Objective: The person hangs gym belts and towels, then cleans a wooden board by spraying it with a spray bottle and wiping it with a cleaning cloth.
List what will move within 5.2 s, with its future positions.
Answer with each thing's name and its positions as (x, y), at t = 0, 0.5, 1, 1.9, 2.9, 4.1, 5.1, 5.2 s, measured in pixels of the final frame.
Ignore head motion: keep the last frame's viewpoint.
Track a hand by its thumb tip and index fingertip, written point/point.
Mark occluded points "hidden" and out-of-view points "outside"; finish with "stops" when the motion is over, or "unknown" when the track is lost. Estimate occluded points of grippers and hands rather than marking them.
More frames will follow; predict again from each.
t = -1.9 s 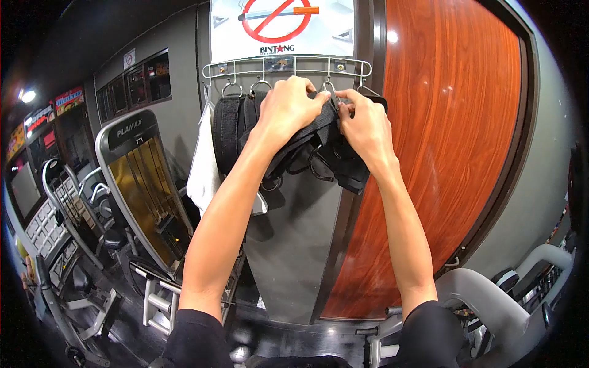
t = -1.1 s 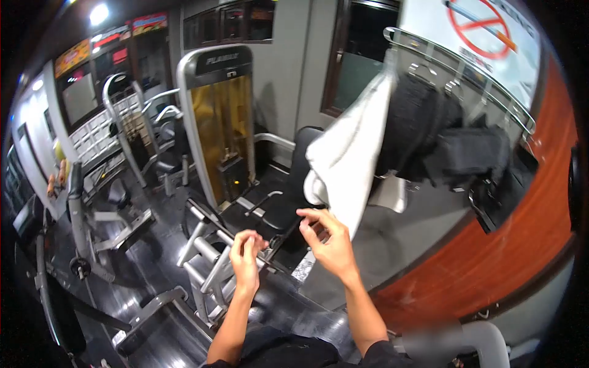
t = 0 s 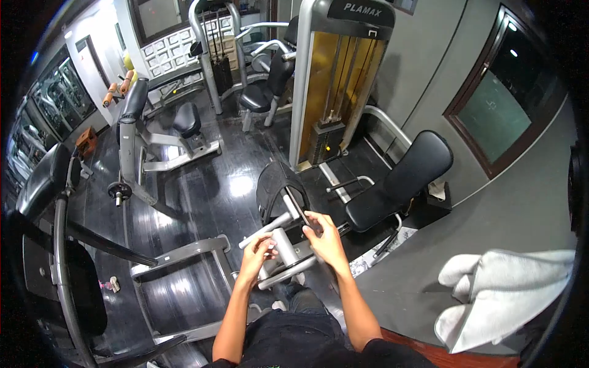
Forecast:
black padded weightlifting belt: (276, 187) (284, 189) (276, 187) (208, 164) (197, 194) (128, 129) (109, 101) (149, 85)
left hand: (267, 241)/(271, 235) (273, 176)/(262, 170) (271, 161)/(266, 164) (159, 184)/(169, 171) (184, 328)/(170, 314) (209, 274)/(198, 241) (233, 243)/(236, 219) (229, 224)/(228, 209)
right hand: (305, 228)/(308, 213) (289, 195)/(293, 194) (285, 190)/(286, 180) (218, 170)/(222, 165) (219, 72)/(209, 86) unknown

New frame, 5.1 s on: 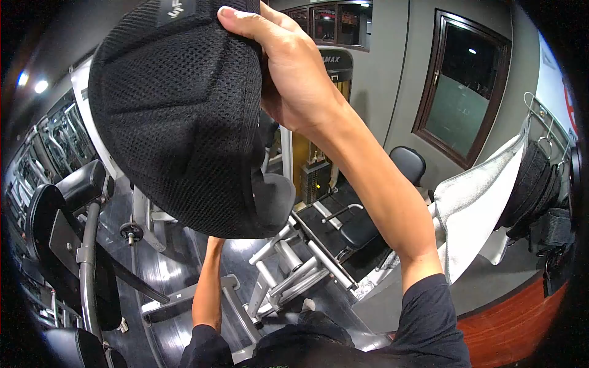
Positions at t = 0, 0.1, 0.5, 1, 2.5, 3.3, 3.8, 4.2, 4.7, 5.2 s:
black padded weightlifting belt: (184, 115) (197, 116) (242, 162) (226, 218) (291, 307) (332, 327) (316, 329) (311, 326) stops
left hand: (248, 210)/(249, 196) (243, 219)/(241, 209) (280, 263)/(270, 236) (217, 229)/(215, 223) (238, 284)/(254, 282) (271, 307)/(290, 295) (278, 311)/(292, 305) (267, 308)/(283, 299) (276, 307)/(289, 308) (279, 312)/(290, 310)
right hand: (223, 5)/(194, 8) (239, 7)/(213, 8) (263, 59)/(246, 64) (273, 182)/(262, 184) (405, 304)/(401, 302) (377, 334)/(377, 322) (351, 334)/(347, 320) (342, 336)/(339, 324) (338, 333)/(336, 320) (340, 339)/(337, 328)

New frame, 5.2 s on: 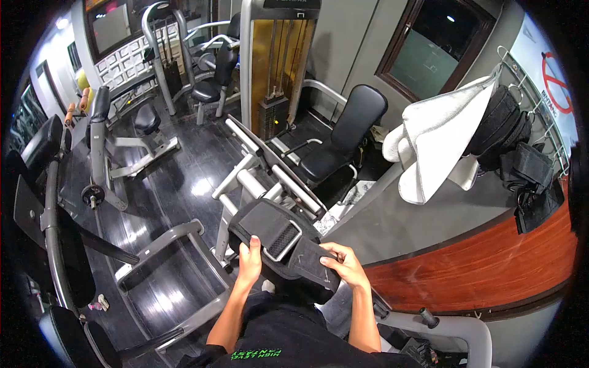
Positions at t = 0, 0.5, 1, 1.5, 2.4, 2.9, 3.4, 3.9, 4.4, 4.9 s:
black padded weightlifting belt: (285, 249) (279, 248) (279, 241) (279, 241) (295, 255) (289, 245) (292, 238) (299, 242) (306, 241) (302, 236)
left hand: (253, 236)/(263, 235) (259, 236)/(262, 240) (277, 245)/(276, 252) (287, 249)/(284, 246) (278, 253)/(285, 248) (287, 255)/(289, 247) (287, 253)/(290, 242) (294, 278)/(298, 267) (294, 277)/(295, 271) (301, 260)/(301, 249)
right hand: (320, 261)/(315, 249) (313, 255)/(310, 243) (306, 244)/(312, 226) (307, 239)/(314, 232) (297, 231)/(303, 217) (308, 255)/(324, 246) (307, 241)/(320, 236) (328, 217)/(340, 219) (343, 171)/(357, 179) (316, 160)/(328, 166)

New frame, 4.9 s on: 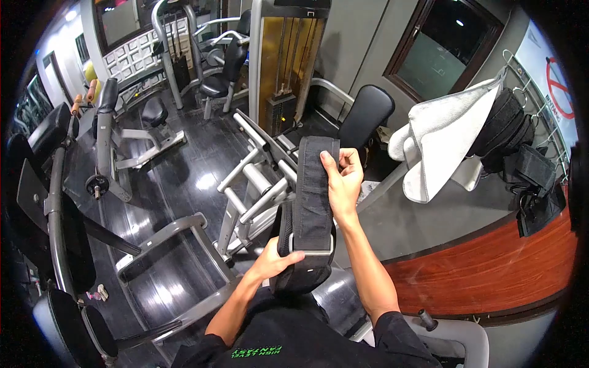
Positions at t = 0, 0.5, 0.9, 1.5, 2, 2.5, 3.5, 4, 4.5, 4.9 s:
black padded weightlifting belt: (306, 228) (299, 219) (266, 213) (234, 206) (260, 192) (255, 178) (329, 214) (341, 214) (383, 223) (437, 265)
left hand: (304, 253)/(304, 242) (296, 236)/(294, 230) (262, 208)/(258, 205) (175, 173)/(184, 173) (147, 166)/(168, 155) (146, 162)/(167, 143) (334, 236)/(321, 214) (346, 250)/(333, 230) (376, 276)/(378, 256) (428, 264)/(450, 239)
right hand: (323, 153)/(334, 160) (314, 139)/(313, 133) (322, 123)/(316, 120) (326, 217)/(328, 201) (416, 280)/(354, 263) (332, 244)/(338, 235) (363, 218)/(367, 212) (370, 236)/(373, 230) (413, 248)/(412, 238) (441, 269)/(448, 254)

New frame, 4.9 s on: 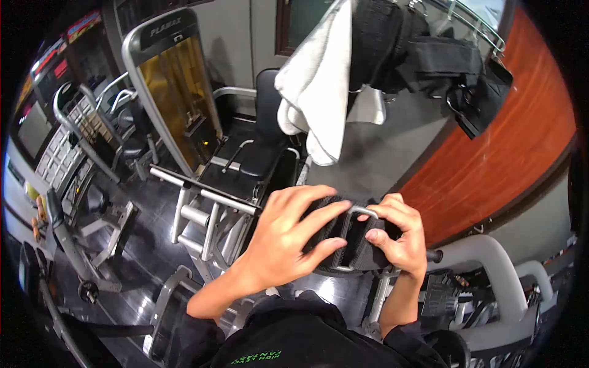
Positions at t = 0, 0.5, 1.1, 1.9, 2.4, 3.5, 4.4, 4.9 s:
black padded weightlifting belt: (350, 236) (423, 216) (478, 154) (479, 120) (471, 123) (478, 129) stops
left hand: (335, 242)/(344, 204) (465, 208)/(466, 194) (519, 114)/(512, 114) (504, 53)/(500, 57) (499, 52)/(491, 56) (495, 67)/(491, 54) (283, 242)/(286, 236) (210, 291)/(212, 285)
right hand: (362, 237)/(365, 215) (475, 216)/(475, 196) (529, 123)/(521, 114) (500, 48)/(494, 44) (495, 50)/(491, 48) (521, 75)/(515, 66) (353, 195)/(346, 196) (245, 242)/(240, 242)

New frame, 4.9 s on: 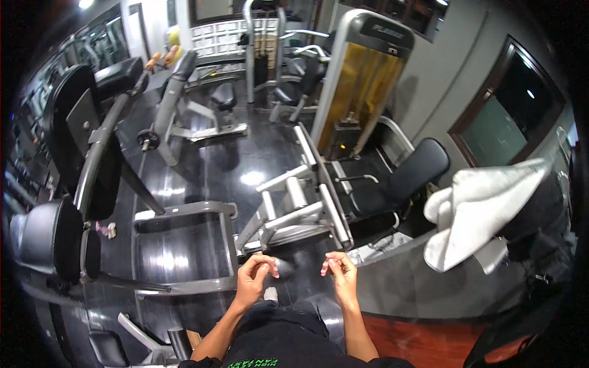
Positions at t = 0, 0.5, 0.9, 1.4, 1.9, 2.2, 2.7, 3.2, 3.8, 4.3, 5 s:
left hand: (268, 265)/(274, 263) (211, 249)/(214, 245) (192, 247)/(194, 242) (153, 212)/(152, 205) (155, 204)/(154, 198) (165, 194)/(167, 190) (179, 158)/(182, 157) (190, 104)/(193, 105) (197, 78)/(200, 77) (204, 74)/(207, 73) (186, 72)/(188, 71)
right hand: (330, 260)/(326, 256) (295, 221)/(291, 218) (273, 201)/(269, 197) (239, 174)/(237, 172) (228, 170)/(226, 168) (222, 164)/(221, 163) (236, 147)/(235, 146) (248, 129)/(248, 128) (248, 88)/(250, 90) (242, 68)/(240, 70) (220, 61)/(216, 65)

